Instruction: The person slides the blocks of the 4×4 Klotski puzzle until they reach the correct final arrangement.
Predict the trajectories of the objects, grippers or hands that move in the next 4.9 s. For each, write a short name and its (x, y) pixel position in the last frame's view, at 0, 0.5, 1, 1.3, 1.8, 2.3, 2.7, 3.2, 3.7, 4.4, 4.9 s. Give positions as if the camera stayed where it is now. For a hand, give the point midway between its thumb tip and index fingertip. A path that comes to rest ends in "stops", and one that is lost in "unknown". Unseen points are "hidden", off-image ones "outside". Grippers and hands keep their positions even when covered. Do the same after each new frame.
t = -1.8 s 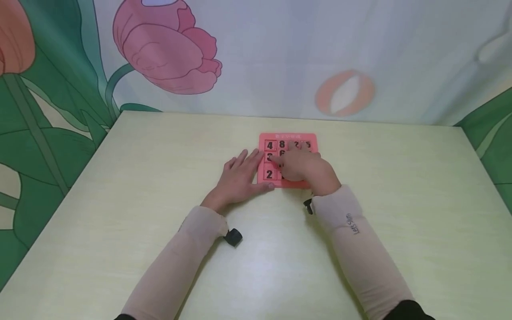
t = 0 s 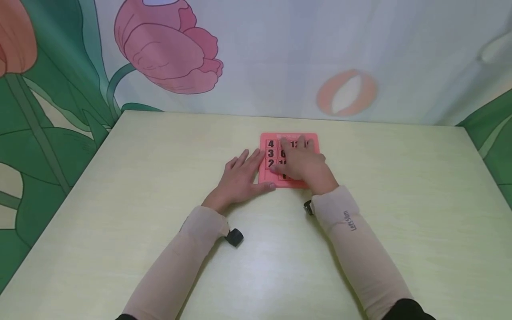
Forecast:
pink number 1 tile: (285, 175) (285, 175) (270, 174) stops
pink number 5 tile: (297, 175) (297, 175) (297, 175) (297, 175) (292, 174) (283, 174) stops
pink number 9 tile: (310, 175) (310, 175) (310, 175) (310, 175) (310, 175) (310, 175) (301, 174) (296, 174) stops
pink number 13 tile: hidden hidden hidden hidden hidden hidden (309, 164) (309, 166) (310, 174) stops
right hand: (276, 154) (282, 152) (278, 156) (284, 153) (288, 152) (292, 151) (303, 151) (307, 146) (305, 153) (305, 162) (305, 164)

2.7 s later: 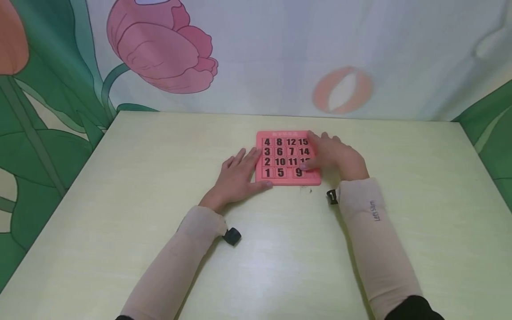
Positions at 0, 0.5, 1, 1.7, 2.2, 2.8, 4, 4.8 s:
pink number 13 tile: (306, 162) (306, 164) (306, 172) stops
pink number 14 tile: (304, 151) (304, 151) (304, 151) (304, 151) (305, 156) (305, 161) stops
right hand: (300, 150) (304, 144) (301, 152) (302, 160) (302, 162) (301, 159) (301, 154) (301, 160)

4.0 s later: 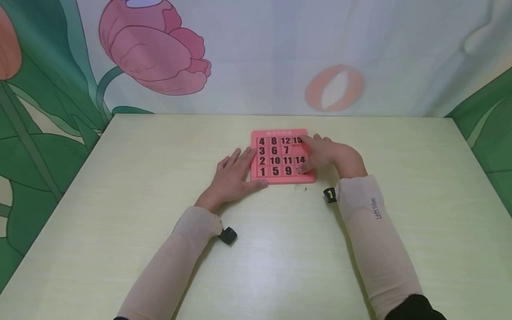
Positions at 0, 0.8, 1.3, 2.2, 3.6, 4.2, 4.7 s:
right hand: (296, 152) (296, 158) (295, 157) (288, 150) stops

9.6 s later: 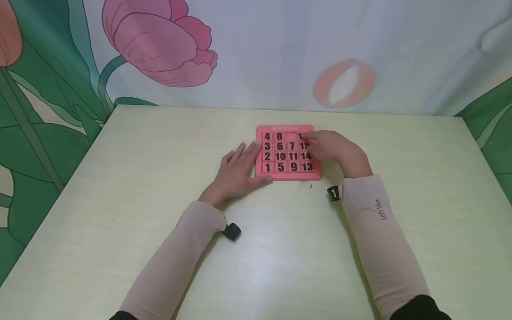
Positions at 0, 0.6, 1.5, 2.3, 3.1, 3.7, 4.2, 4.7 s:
pink number 8 tile: (279, 136) (280, 136) (291, 136) hidden hidden (291, 134) stops
pink number 4 tile: (267, 136) (267, 136) (267, 136) (280, 136) stops
pink number 3 tile: (267, 146) (267, 146) (267, 146) (267, 146) (267, 145) (267, 144) (266, 136) (266, 135)
right hand: (302, 142) (282, 144) (279, 147) (279, 144) (273, 148) (272, 156) (270, 146) (268, 146)

